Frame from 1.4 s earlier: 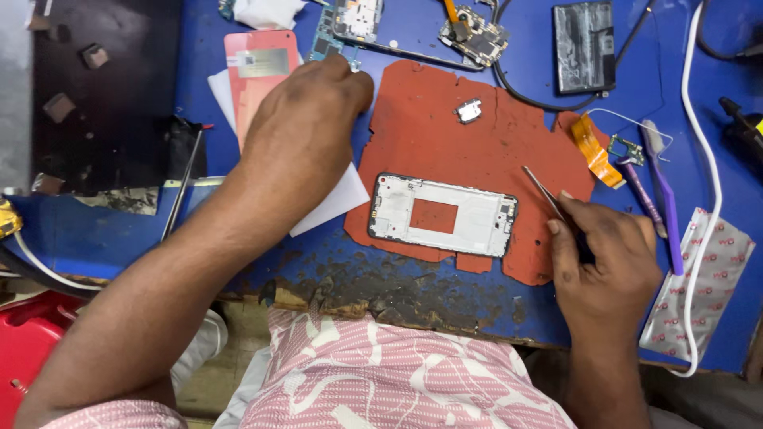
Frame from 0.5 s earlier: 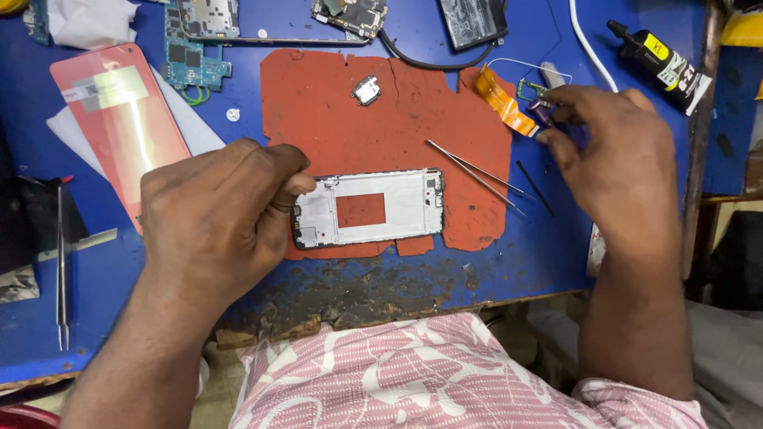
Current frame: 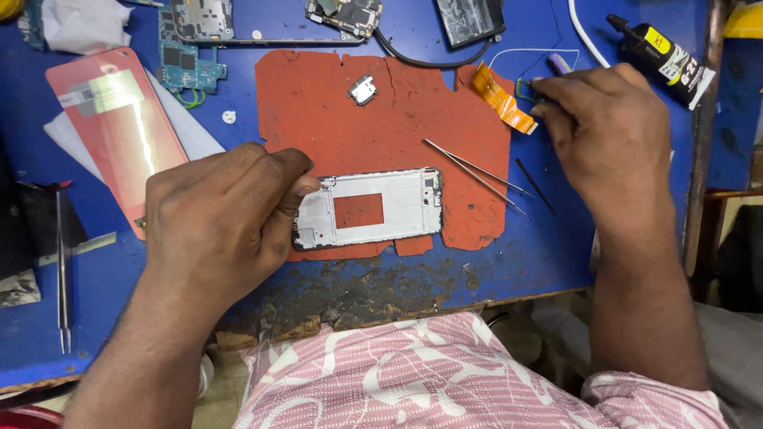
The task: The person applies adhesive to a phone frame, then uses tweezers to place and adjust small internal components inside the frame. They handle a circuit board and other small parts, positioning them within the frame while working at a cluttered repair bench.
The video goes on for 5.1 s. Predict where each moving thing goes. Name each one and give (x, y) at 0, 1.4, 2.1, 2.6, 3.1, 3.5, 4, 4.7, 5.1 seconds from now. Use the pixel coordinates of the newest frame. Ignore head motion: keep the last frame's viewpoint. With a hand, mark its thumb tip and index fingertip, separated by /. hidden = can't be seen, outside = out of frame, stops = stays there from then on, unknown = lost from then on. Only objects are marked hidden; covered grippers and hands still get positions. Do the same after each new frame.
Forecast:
white phone midframe with black rim: (366, 209) (366, 209) (366, 209) (399, 204) (402, 221) (383, 219) (376, 232) (380, 266) (370, 264)
small green circuit board with antenna wire: (528, 91) (444, 224) (443, 215) (497, 186) (503, 205) (496, 186) (543, 150) (432, 220) (401, 211)
left hand: (316, 173)/(302, 164) (439, 212)/(422, 217) (429, 197)/(418, 218) (399, 213)/(395, 160) (406, 260)/(398, 147) (396, 224)/(355, 110) (377, 215)/(372, 148) (384, 231)/(391, 165) (364, 208)/(391, 184)
right hand: (545, 109)/(546, 87) (467, 222)/(475, 198) (462, 228)/(467, 221) (505, 207)/(517, 204) (532, 207)/(542, 203) (530, 185)/(532, 174) (542, 175)/(542, 150) (451, 208)/(460, 196) (426, 215)/(432, 208)

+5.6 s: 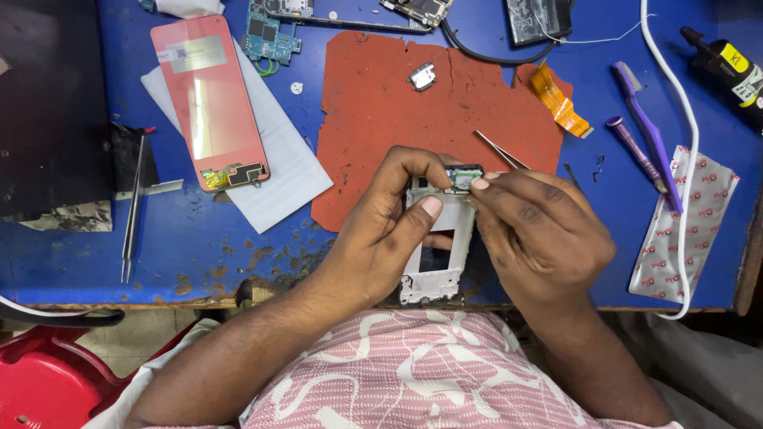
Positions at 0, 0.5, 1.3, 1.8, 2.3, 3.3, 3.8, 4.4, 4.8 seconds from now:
white phone midframe with black rim: (442, 231) (442, 232) (444, 236) (440, 235) (442, 236) (427, 254) (430, 259) stops
small green circuit board with antenna wire: (458, 181) (455, 184) (452, 184) (450, 185) (452, 186) (446, 194) (449, 202) stops
left hand: (436, 197)/(446, 181) (435, 192)/(451, 168) (433, 193)/(449, 169) (427, 191)/(448, 165) (434, 201)/(453, 175) (435, 198)/(437, 180) (439, 207)/(442, 187) stops
right hand: (471, 193)/(484, 182) (473, 196)/(485, 184) (468, 195)/(471, 181) (466, 198)/(468, 186) (470, 208)/(466, 186) (501, 194)/(494, 174) (482, 203)/(474, 198) (473, 205)/(469, 195) (479, 219)/(467, 176)

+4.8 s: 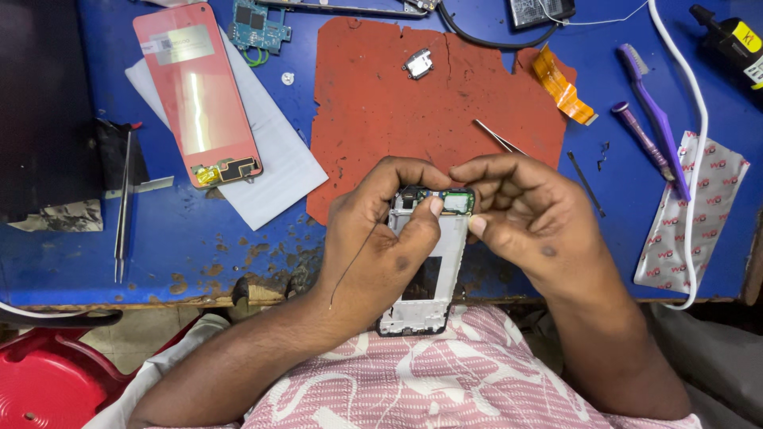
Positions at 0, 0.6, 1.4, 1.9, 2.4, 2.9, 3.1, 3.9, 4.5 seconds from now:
white phone midframe with black rim: (427, 262) (438, 256) (433, 251) (425, 250) (427, 252) (414, 267) (414, 269) (426, 247) (433, 244)
small green circuit board with antenna wire: (448, 203) (453, 201) (452, 196) (442, 196) (445, 198) (440, 193) (440, 195) (449, 215) (457, 224)
left hand: (435, 208)/(439, 186) (439, 211)/(441, 187) (446, 216)/(439, 178) (436, 209)/(436, 187) (436, 213)/(437, 188) (436, 206)/(436, 184) (439, 206)/(437, 186) (444, 229)/(447, 203) (452, 241)/(456, 212)
right hand: (476, 220)/(465, 176) (474, 217)/(470, 192) (474, 213)/(474, 190) (468, 218)/(464, 183) (465, 212)/(465, 181) (479, 203)/(463, 163) (479, 201)/(463, 161) (467, 223)/(464, 158) (466, 231)/(478, 177)

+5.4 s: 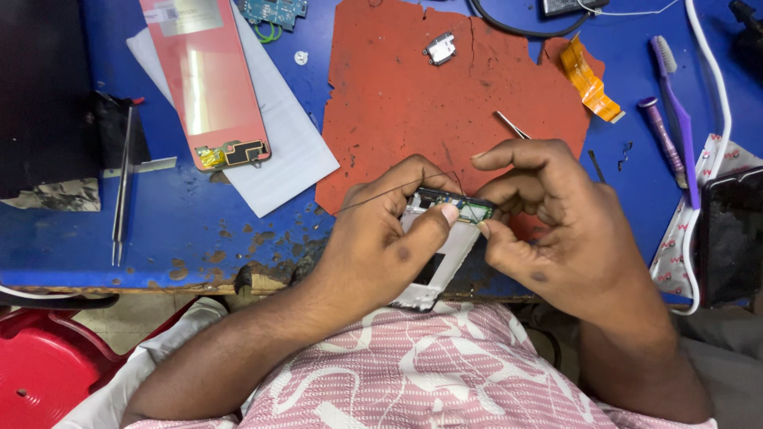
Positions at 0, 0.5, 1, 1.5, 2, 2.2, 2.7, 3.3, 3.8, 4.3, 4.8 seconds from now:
white phone midframe with black rim: (434, 250) (449, 255) (459, 255) (492, 227) (454, 244) (449, 239) (451, 217) (442, 198) stops
small green circuit board with antenna wire: (465, 209) (473, 225) (481, 235) (485, 208) (488, 180) (475, 173) (480, 193) (476, 183) (474, 189) stops
metal tweezers: (516, 127) (516, 127) (516, 127) (516, 127) (516, 127) (516, 127) (516, 127) (662, 169) (586, 231) (588, 225) (588, 223)
left hand: (449, 208)/(452, 202) (451, 230)/(453, 224) (454, 238)/(456, 227) (492, 280)/(508, 259) (462, 183)/(467, 168) (453, 174)/(456, 159) (467, 175)/(475, 161) (447, 221)/(461, 187) (447, 249)/(460, 209) (447, 250)/(459, 209) (448, 257)/(461, 210)
right hand: (489, 230)/(492, 164) (482, 238)/(493, 205) (495, 250)/(508, 212) (539, 275)/(564, 252) (538, 204)/(545, 161) (512, 209)/(526, 153) (573, 172)/(591, 155) (599, 197)/(629, 185) (525, 223)/(559, 221) stops

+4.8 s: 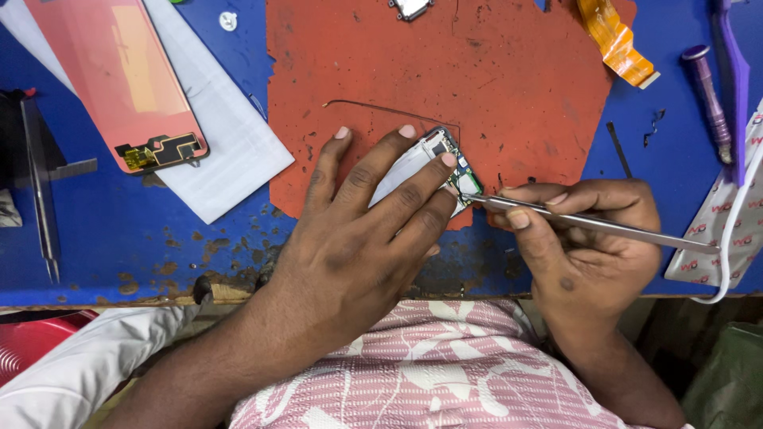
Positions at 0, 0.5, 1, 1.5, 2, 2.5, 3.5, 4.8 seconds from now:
white phone midframe with black rim: (408, 191) (408, 191) (408, 191) (408, 191) (408, 191) (408, 191) (388, 220) (379, 216)
small green circuit board with antenna wire: (460, 176) (460, 176) (460, 176) (460, 176) (460, 176) (460, 176) (452, 210) (457, 226)
metal tweezers: (594, 223) (588, 222) (597, 227) (595, 228) (591, 226) (593, 225) (568, 209) (555, 192)
left hand: (432, 250)/(445, 197) (438, 249)/(451, 184) (424, 230)/(439, 172) (430, 250)/(444, 187) (426, 252)/(443, 198) (423, 253)/(443, 198) (385, 266)/(390, 218) (437, 284)/(438, 227)
right hand: (522, 209)/(564, 206) (517, 210)/(555, 204) (524, 214)/(569, 208) (525, 213)/(567, 207) (523, 213)/(561, 214) (529, 212)/(568, 210) (518, 198)/(559, 195) (505, 198)/(539, 185)

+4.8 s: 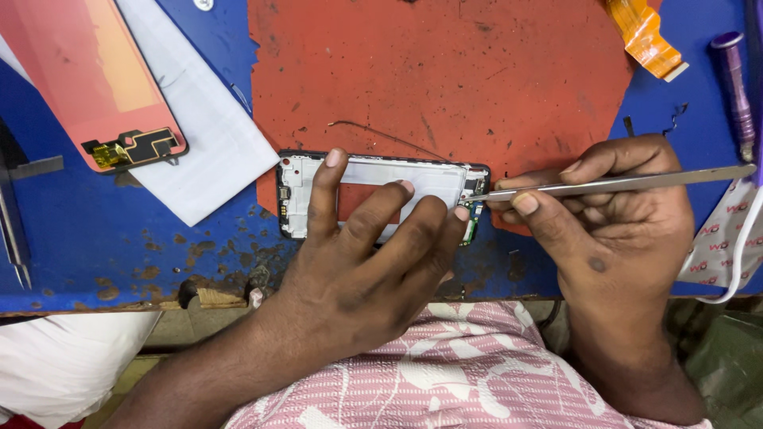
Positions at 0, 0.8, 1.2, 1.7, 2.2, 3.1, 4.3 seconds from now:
metal tweezers: (613, 185) (608, 233) (609, 203) (611, 200) (615, 193) (613, 193) (619, 198)
right hand: (535, 183)/(580, 170) (524, 203)/(574, 193) (526, 194)/(579, 179) (527, 188)/(582, 174) (537, 179)/(591, 170) (537, 177)/(588, 167) (533, 181)/(588, 171)

